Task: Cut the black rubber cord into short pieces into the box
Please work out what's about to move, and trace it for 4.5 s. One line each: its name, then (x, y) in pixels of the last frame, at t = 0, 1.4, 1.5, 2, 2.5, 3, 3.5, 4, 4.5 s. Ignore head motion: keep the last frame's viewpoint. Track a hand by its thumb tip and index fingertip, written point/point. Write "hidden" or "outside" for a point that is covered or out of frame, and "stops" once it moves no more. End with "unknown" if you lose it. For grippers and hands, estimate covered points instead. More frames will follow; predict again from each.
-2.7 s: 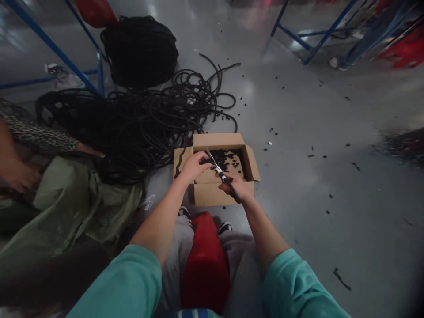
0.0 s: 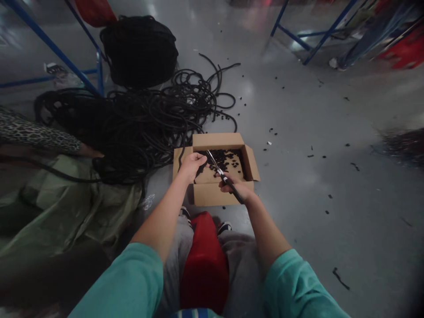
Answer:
left hand: (209, 157)/(205, 159) (214, 164)/(211, 163) (214, 164)/(210, 163) (213, 165)/(210, 164) (211, 165)/(207, 171) (209, 159)/(207, 163) (207, 159)/(207, 158) (210, 163)/(207, 162) (210, 166)/(210, 162)

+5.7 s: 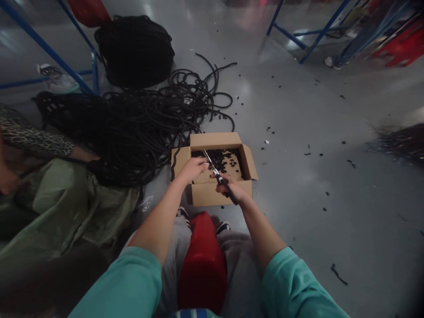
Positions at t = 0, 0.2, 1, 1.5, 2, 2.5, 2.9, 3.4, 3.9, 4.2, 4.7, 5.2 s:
left hand: (208, 165)/(206, 170) (207, 163)/(205, 169) (209, 162)/(207, 170) (210, 167)/(207, 166) (211, 164)/(207, 169) (208, 160)/(208, 165) (211, 161)/(210, 167) (213, 161)/(210, 168) (210, 164)/(209, 160) (207, 160)/(202, 158) (210, 165)/(209, 163) (209, 165)/(208, 164)
right hand: (218, 189)/(211, 177) (218, 189)/(211, 177) (218, 190)/(211, 177) (220, 189)/(214, 177) (220, 188)/(214, 175) (221, 191)/(213, 176) (221, 190)/(214, 176) (221, 187)/(215, 175) (222, 185)/(219, 173) (220, 189)/(215, 175) stops

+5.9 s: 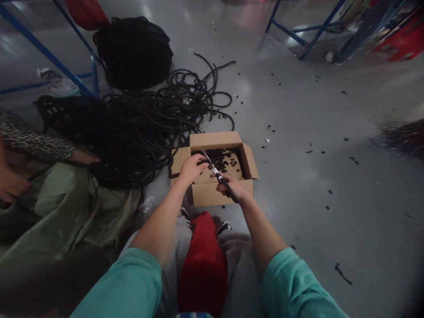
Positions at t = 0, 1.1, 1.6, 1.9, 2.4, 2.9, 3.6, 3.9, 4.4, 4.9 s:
black rubber cord: (201, 162) (201, 165) (199, 172) (205, 164) (201, 163) (202, 165) (202, 163) (199, 160) (201, 164) (201, 164)
left hand: (207, 165)/(208, 161) (210, 164)/(206, 169) (211, 162)/(205, 169) (212, 167)/(208, 165) (207, 163)/(207, 166) (208, 165)/(207, 170) (205, 166)/(208, 163) (204, 162)/(202, 158) (211, 168)/(208, 167) (209, 168)/(208, 167)

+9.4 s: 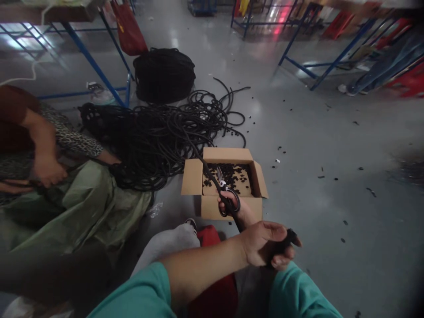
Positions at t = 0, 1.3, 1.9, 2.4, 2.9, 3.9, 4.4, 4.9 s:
black-handled scissors: (224, 190) (323, 222) (257, 196) (249, 194) (245, 180) (230, 187) stops
black rubber cord: (233, 212) (310, 192) (248, 195) (227, 176) (211, 171) (213, 169) stops
left hand: (283, 229)/(301, 244) (254, 230)/(259, 225) (235, 186)/(235, 177) (241, 181)/(243, 175) (217, 161)/(218, 158) (216, 171)/(218, 166) (218, 173)/(219, 169) (220, 173)/(219, 170)
right hand: (221, 192)/(218, 200) (331, 221)/(325, 201) (253, 188)/(255, 189) (246, 187)/(248, 186) (243, 180)/(236, 180) (226, 199)/(223, 185) stops

